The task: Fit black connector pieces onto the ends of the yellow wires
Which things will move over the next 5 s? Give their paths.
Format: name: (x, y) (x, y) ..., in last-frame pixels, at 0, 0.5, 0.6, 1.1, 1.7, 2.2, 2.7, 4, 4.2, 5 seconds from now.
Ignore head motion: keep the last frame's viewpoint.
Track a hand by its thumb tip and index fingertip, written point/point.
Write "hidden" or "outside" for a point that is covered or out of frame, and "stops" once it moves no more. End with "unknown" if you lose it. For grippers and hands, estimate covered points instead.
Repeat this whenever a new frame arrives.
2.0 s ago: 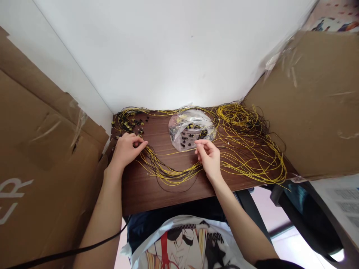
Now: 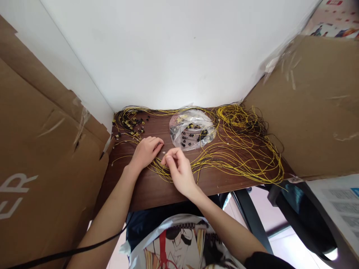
single yellow wire: (164, 154) (176, 154) (176, 155) (159, 149) (169, 151) (172, 153) (159, 147) (172, 154) (168, 151) (153, 131)
left hand: (162, 145)/(163, 146) (176, 156)/(175, 160) (177, 159)/(176, 163) (153, 131)/(154, 134) (172, 151)/(173, 153) (173, 154)/(175, 155) (147, 129)/(144, 130) (173, 154)/(171, 157) (167, 144)/(164, 148) (68, 63)/(78, 71)
right hand: (168, 157)/(166, 160) (180, 150)/(183, 151) (180, 151)/(184, 150) (166, 163)/(163, 165) (171, 159)/(169, 160) (172, 157)/(171, 159) (169, 161)/(166, 162) (171, 158)/(169, 163) stops

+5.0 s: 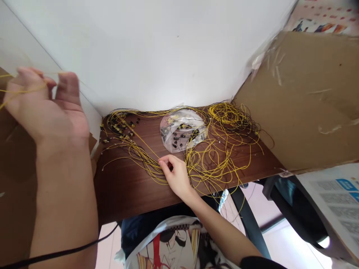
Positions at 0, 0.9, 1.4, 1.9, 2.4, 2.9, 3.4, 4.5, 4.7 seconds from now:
bundle of yellow and black wires: (158, 176) (158, 176) (158, 176) (166, 177) (171, 183) (178, 201) (175, 177) (176, 169) (176, 171)
single yellow wire: (137, 135) (144, 142) (136, 116) (145, 126) (143, 137) stops
left hand: (34, 69)/(46, 77) (133, 125)/(130, 124) (123, 98)/(118, 99) (140, 141)/(129, 128) (165, 177)/(173, 166) (179, 214)/(180, 188) (167, 178)/(163, 188) (154, 178)/(139, 188) (157, 181)/(143, 188)
right hand: (161, 162)/(158, 165) (160, 162)/(157, 165) (159, 164)/(156, 167) (174, 200)/(170, 171) (184, 207)/(177, 184) (184, 200)/(186, 198) (180, 178)/(188, 176) unknown

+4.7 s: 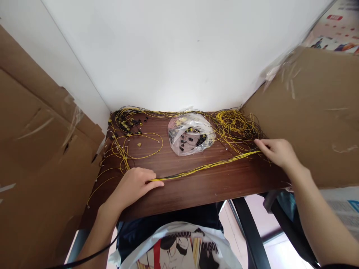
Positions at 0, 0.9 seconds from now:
bundle of yellow and black wires: (182, 174) (178, 190)
single yellow wire: (150, 135) (160, 140)
left hand: (164, 183)/(148, 189) (157, 149)/(157, 153)
right hand: (250, 145)/(261, 155) (201, 139)/(195, 139)

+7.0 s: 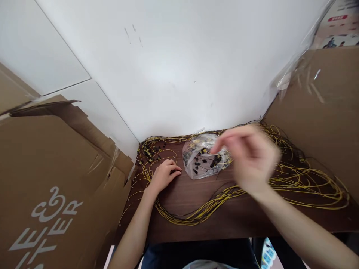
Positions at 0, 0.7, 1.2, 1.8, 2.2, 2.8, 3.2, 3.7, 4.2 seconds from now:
single yellow wire: (173, 153) (174, 153) (195, 157) (195, 161) (193, 160) (193, 159) (194, 159) stops
left hand: (180, 172)/(181, 171) (180, 169)/(181, 172) (199, 156)/(201, 156) (198, 162)/(201, 158) (195, 159)/(196, 159) (193, 159)/(193, 153) (194, 159)/(194, 154) (196, 161)/(195, 158) (196, 162)/(198, 159)
right hand: (216, 148)/(206, 145) (197, 168)/(196, 170) (203, 159)/(202, 159) (200, 159)/(198, 160) (199, 162)/(196, 157) (201, 156)/(200, 157) (199, 159)/(199, 161) (198, 161)/(200, 164) (200, 161)/(202, 165)

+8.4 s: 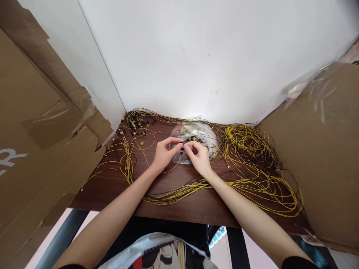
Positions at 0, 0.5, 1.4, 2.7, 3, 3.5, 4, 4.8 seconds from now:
right hand: (185, 146)/(183, 149) (186, 145)/(185, 145) (187, 146)/(186, 147) (187, 146)/(186, 147) (186, 146)/(186, 146) (197, 141)/(196, 143) (189, 144)/(188, 145) (186, 147)/(186, 146)

